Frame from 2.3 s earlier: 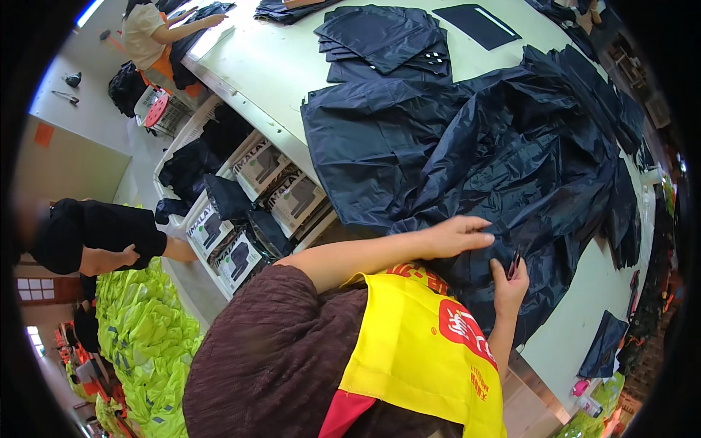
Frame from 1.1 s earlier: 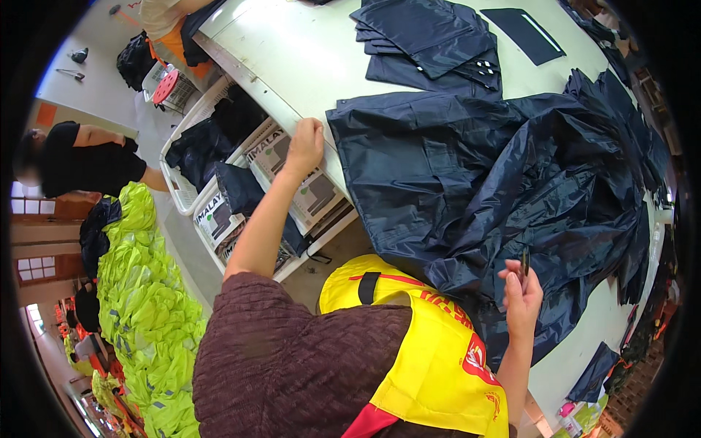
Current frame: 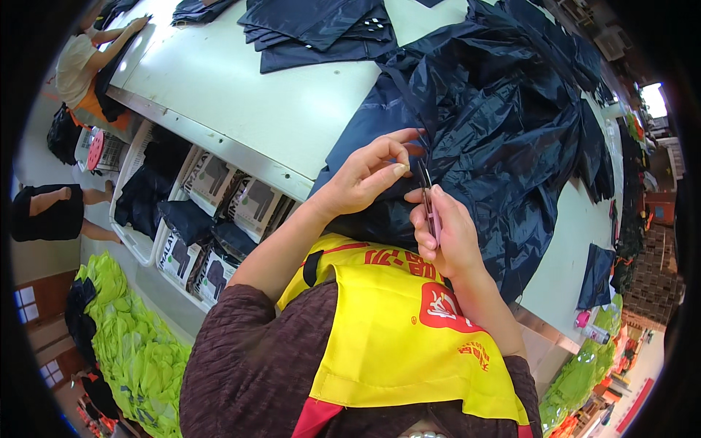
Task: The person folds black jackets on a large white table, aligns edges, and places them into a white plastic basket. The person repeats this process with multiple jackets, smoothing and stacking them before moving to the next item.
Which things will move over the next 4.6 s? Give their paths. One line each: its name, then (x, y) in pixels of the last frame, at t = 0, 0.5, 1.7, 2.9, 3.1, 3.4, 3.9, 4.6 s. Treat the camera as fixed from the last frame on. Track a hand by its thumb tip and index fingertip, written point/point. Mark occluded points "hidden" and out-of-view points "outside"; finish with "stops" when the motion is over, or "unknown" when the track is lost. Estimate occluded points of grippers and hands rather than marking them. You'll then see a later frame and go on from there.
black rain jacket: (476, 142) (472, 155) (500, 181) (504, 184) (503, 184) (504, 184) (502, 185) (510, 182)
pink thread snips: (430, 205) (431, 242) (515, 242) (512, 258) (511, 255) (510, 253) (505, 253) (517, 246)
left hand: (400, 168)/(404, 168) (236, 137)/(244, 127) (479, 229)/(478, 234) (492, 228)/(493, 240) (493, 228)/(494, 240) (494, 229)/(494, 240) (490, 229)/(489, 240) (483, 222)/(485, 208)
right hand: (437, 187)/(412, 200) (441, 255)/(431, 251) (501, 242)/(494, 242) (509, 265)/(517, 255) (508, 264)/(515, 253) (507, 263)/(514, 251) (504, 260)/(512, 252) (497, 246)/(504, 245)

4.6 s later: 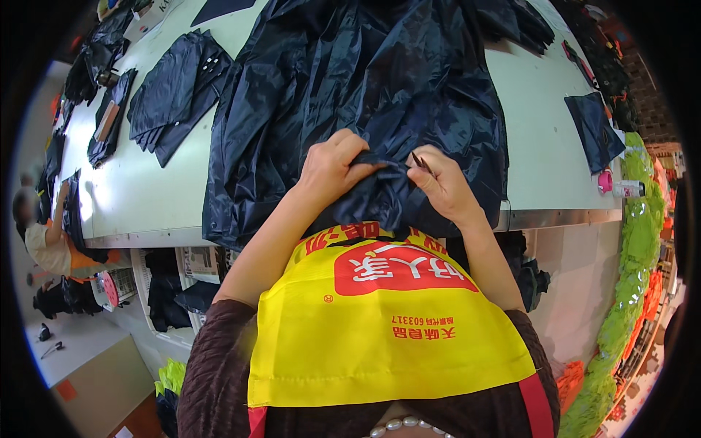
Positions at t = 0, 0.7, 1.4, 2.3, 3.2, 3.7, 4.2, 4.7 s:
black rain jacket: (361, 109) (387, 109) (375, 105) (439, 121) (366, 88) (301, 151) (237, 312) (221, 247)
pink thread snips: (422, 165) (389, 191) (460, 204) (597, 215) (564, 169) stops
left hand: (373, 164)/(362, 152) (323, 134)/(316, 137) (283, 146)/(292, 134) (434, 213)/(439, 206) (407, 51)/(400, 42) (374, 170)/(404, 155) outside (55, 345)/(46, 346)
right hand: (397, 181)/(413, 172) (368, 193)/(379, 192) (427, 209)/(439, 201) (601, 203)/(598, 201) (493, 127)/(495, 124) (361, 300)/(346, 296) (295, 212)/(306, 207) (532, 302)/(489, 239)

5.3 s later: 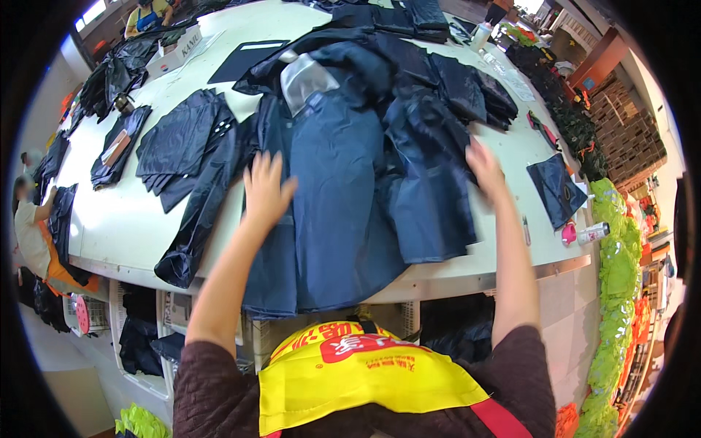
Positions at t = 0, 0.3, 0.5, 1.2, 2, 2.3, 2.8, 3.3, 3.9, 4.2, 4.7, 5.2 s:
black rain jacket: (340, 181) (350, 175) (343, 178) (316, 197) (324, 215) (327, 216) (329, 214) (330, 208) (329, 210) (327, 214) (324, 219) (313, 218)
left hand: (293, 184)/(277, 154) (308, 241)/(288, 218) (294, 231)/(282, 209) (238, 239)/(221, 236) (321, 265)/(326, 249) (372, 244)/(366, 239) (378, 251)/(381, 245) (362, 221)/(362, 228) (366, 218)/(359, 222) (372, 227)/(372, 231) (341, 285)/(337, 271) (335, 293)/(336, 301)
right hand: (467, 151)/(470, 139) (460, 228)/(479, 220) (456, 222)/(462, 218) (391, 261)/(398, 253) (396, 243)/(390, 239) (399, 245)/(393, 249) (385, 256)/(378, 239) (368, 266)/(369, 268) (367, 265)/(366, 265) (376, 265)/(372, 265) (362, 264)/(362, 261) (345, 250)/(348, 245)

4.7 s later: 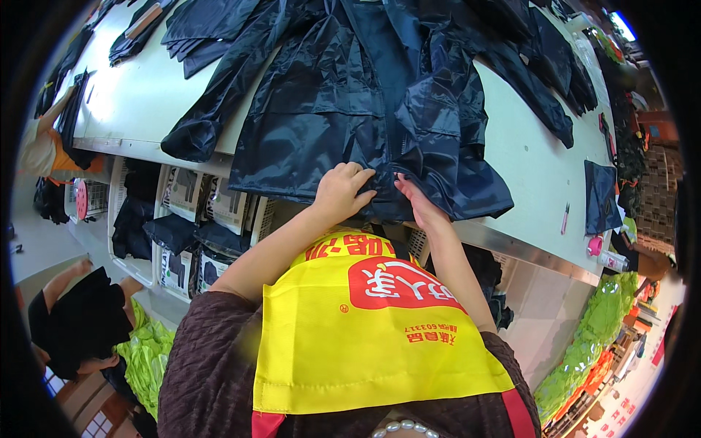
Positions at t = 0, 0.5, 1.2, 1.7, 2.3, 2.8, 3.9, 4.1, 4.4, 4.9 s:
black rain jacket: (367, 115) (353, 111) (378, 106) (375, 111) (373, 112) (372, 119) (389, 99) (385, 97) (351, 81) (332, 104)
left hand: (371, 192)/(371, 174) (363, 199)/(360, 209) (392, 153)/(396, 156) (415, 161)/(415, 163) (413, 160)/(412, 164) (413, 171)/(406, 167) (403, 188)/(397, 169) (362, 181)/(348, 169) (272, 167)/(264, 144) (216, 121)/(210, 112)
right hand: (399, 176)/(399, 172) (388, 153)/(392, 149) (488, 175)/(481, 170) (435, 172)/(423, 171) (428, 176)/(430, 169) (429, 172)/(430, 176) (425, 115)/(425, 108) (488, 114)/(495, 101) (543, 132)/(551, 111) (487, 305)/(493, 301)

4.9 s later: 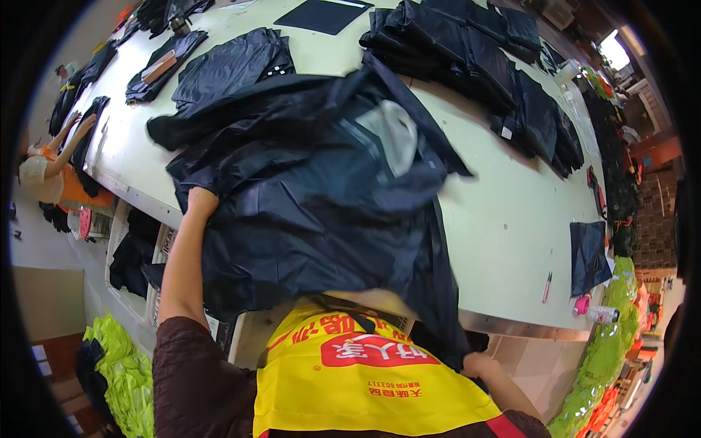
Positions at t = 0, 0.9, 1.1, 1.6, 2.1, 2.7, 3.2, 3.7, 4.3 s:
black rain jacket: (318, 192) (343, 202) (347, 205) (321, 204) (311, 200) (333, 191) (350, 201) (340, 199) (350, 163)
left hand: (215, 192)/(210, 182) (208, 197)/(206, 194) (221, 210)/(218, 207) (217, 210)/(216, 203) (214, 198)/(216, 184) (214, 198)/(217, 188) (225, 192)/(220, 189) (221, 124)/(221, 138) (232, 72)/(219, 70)
right hand: (462, 375)/(470, 370) (516, 202)/(517, 198) (517, 200)/(526, 189) (428, 222)/(420, 216) (303, 213)/(309, 210) (263, 213)/(272, 210) (481, 199)/(487, 199) (417, 155)/(424, 146) (452, 101)/(455, 91)

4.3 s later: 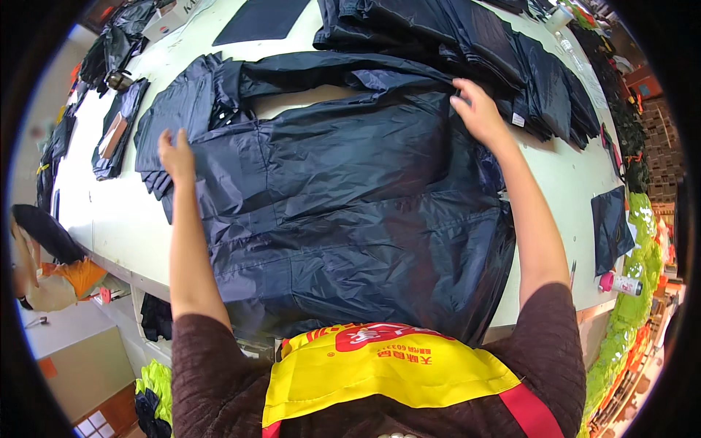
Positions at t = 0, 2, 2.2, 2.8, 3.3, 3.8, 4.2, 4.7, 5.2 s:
black rain jacket: (345, 208) (355, 207) (354, 205) (339, 211) (335, 208) (330, 218) (324, 209) (349, 214) (371, 227)
left hand: (181, 130)/(168, 131) (409, 208)/(397, 193) (409, 205)/(394, 189) (287, 219)/(282, 213) (224, 241)/(223, 235) (220, 257)/(219, 253) (222, 252)/(219, 251) (217, 246)/(209, 248) (424, 332)/(423, 290)
right hand: (453, 99)/(454, 83) (493, 197)/(495, 195) (493, 195)/(496, 193) (356, 206)/(358, 196) (319, 218)/(315, 214) (316, 227)/(316, 223) (317, 228)/(320, 221) (331, 208)/(333, 198) (492, 246)/(480, 244)

